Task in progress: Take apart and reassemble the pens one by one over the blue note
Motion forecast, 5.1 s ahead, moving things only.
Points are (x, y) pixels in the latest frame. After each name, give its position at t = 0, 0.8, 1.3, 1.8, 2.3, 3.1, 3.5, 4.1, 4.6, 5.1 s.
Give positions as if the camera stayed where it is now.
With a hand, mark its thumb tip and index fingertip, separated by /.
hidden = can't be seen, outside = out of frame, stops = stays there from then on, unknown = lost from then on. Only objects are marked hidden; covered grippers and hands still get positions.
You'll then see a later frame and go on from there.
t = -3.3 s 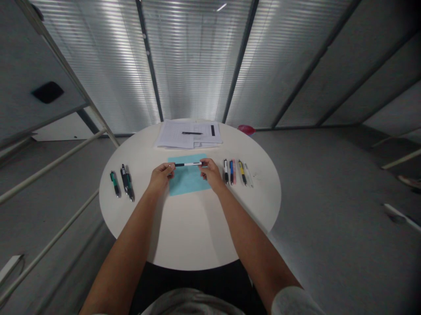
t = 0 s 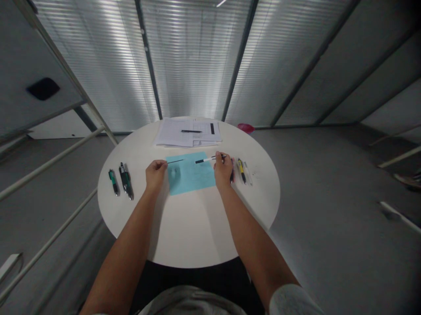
white pen barrel with black grip: (208, 159) (205, 161) (204, 162) (198, 164) stops
thin black ink refill: (173, 162) (176, 165) (179, 165) (187, 167) (192, 163) stops
left hand: (168, 164)/(166, 163) (172, 167)/(171, 165) (174, 167)/(174, 166) (177, 169)/(178, 167) (173, 166)/(174, 164) (177, 171)/(179, 165) (155, 164)/(160, 159) stops

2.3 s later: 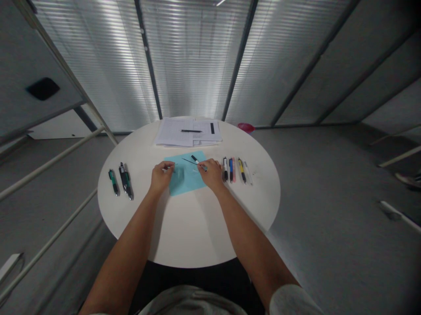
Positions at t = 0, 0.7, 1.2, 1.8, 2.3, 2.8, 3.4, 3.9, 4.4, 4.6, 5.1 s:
white pen barrel with black grip: (199, 164) (199, 164) (199, 164) (199, 164) (197, 165) (198, 165) (202, 160) (209, 162) (210, 160) (209, 162) (198, 171)
left hand: (173, 166)/(174, 164) (177, 171)/(179, 165) (155, 164)/(159, 159) (152, 164)/(159, 159) (153, 163)/(160, 158) (154, 164)/(160, 158) (154, 164)/(161, 158) (155, 163)/(161, 158) (157, 163)/(162, 159) (158, 163)/(163, 159) (160, 163)/(164, 159)
right hand: (199, 166)/(198, 166) (199, 168)/(198, 166) (210, 162)/(207, 159) (210, 165)/(208, 161) (201, 168)/(200, 166) (199, 170)/(200, 168) (204, 166)/(203, 165) (207, 165)/(206, 162) (210, 165)/(206, 163) (208, 167)/(203, 164) (193, 171)/(194, 171)

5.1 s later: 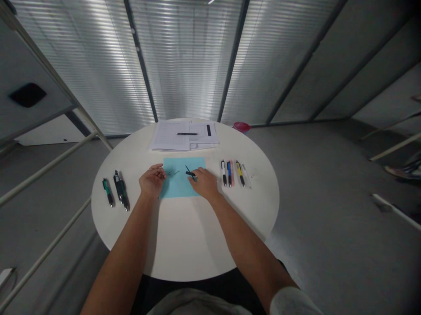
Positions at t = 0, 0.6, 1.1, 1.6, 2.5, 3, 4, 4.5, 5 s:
thin black ink refill: (189, 170) (189, 170) (189, 170) (189, 170) (189, 170) (189, 170) (186, 177) (185, 177) (178, 174)
left hand: (156, 171)/(160, 166) (177, 177)/(176, 172) (180, 174)/(180, 176) (178, 173)/(178, 174) (183, 177)/(181, 173) (175, 175)/(177, 172) (163, 173)/(164, 170) (164, 174)/(167, 171) (176, 175)/(179, 174)
right hand: (191, 177)/(191, 176) (188, 175)/(187, 173) (183, 179)/(183, 175) (185, 178)/(180, 173) (184, 178)/(182, 175) (190, 172)/(187, 167) (191, 178)/(194, 179) (193, 177)/(195, 178) (188, 173)/(189, 173)

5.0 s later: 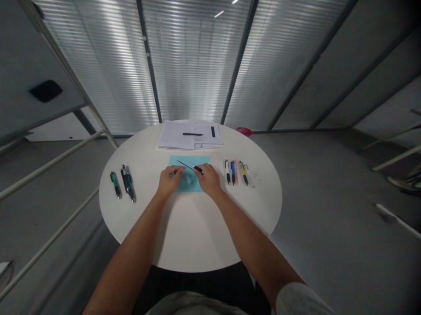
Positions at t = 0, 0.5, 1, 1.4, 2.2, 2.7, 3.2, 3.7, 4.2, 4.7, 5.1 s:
white pen barrel with black grip: (203, 173) (200, 174) (199, 174) (198, 175) (201, 172) (208, 165) (203, 170) (201, 172) stops
thin black ink refill: (187, 166) (183, 167) (176, 164) (180, 166) (191, 165) (201, 156) (194, 162) (192, 165) (191, 165) (190, 167) hidden
left hand: (182, 170)/(185, 170) (187, 169)/(186, 174) (180, 164)/(180, 167) (185, 168)/(184, 172) (186, 170)/(186, 169) (178, 175)/(178, 168) (177, 175)/(179, 167) (177, 174)/(179, 171) (179, 171)/(179, 171) (175, 166)/(174, 166) (174, 164)/(174, 162)
right hand: (194, 169)/(195, 169) (191, 172)/(191, 173) (192, 171)/(187, 169) (190, 173)/(185, 170) (195, 170)/(191, 165) (204, 163)/(201, 159) (197, 167)/(195, 163) (194, 169)/(192, 166) (194, 169)/(192, 167) (193, 171)/(191, 169) (194, 170)/(189, 163)

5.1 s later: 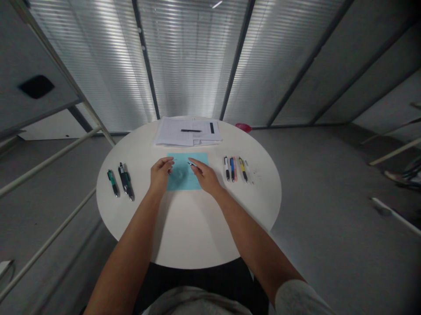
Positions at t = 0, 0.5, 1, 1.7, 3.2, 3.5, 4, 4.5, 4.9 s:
small pen spring: (174, 162) (178, 161) (182, 164) (183, 164) hidden hidden hidden hidden hidden
left hand: (173, 161)/(172, 159) (180, 163)/(178, 161) (182, 164)/(181, 164) (182, 164)/(181, 164) (186, 167)/(184, 167) (186, 168)/(185, 167) (175, 171)/(174, 168) (173, 171)/(174, 169) (171, 172)/(171, 168)
right hand: (193, 167)/(188, 159) (192, 169)/(186, 163) (192, 169)/(185, 163) (192, 169)/(185, 164) (189, 172)/(188, 169) stops

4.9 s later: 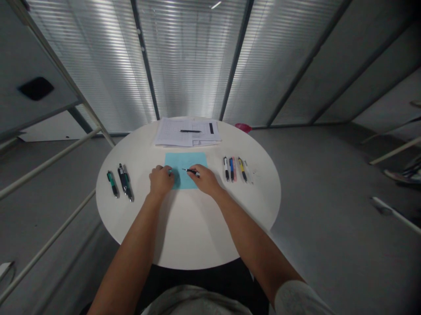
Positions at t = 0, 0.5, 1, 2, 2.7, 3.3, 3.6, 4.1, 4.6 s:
silver pen tip cone: (171, 173) (169, 170) (180, 166) (181, 166) (181, 167) (183, 169) (183, 169) stops
left hand: (170, 173)/(170, 168) (171, 168)/(170, 169) (180, 165)/(179, 167) (180, 164)/(179, 167) (182, 165)/(181, 168) (183, 167)/(183, 169) (184, 168)/(183, 171) (186, 168)/(184, 174) (188, 170)/(187, 170)

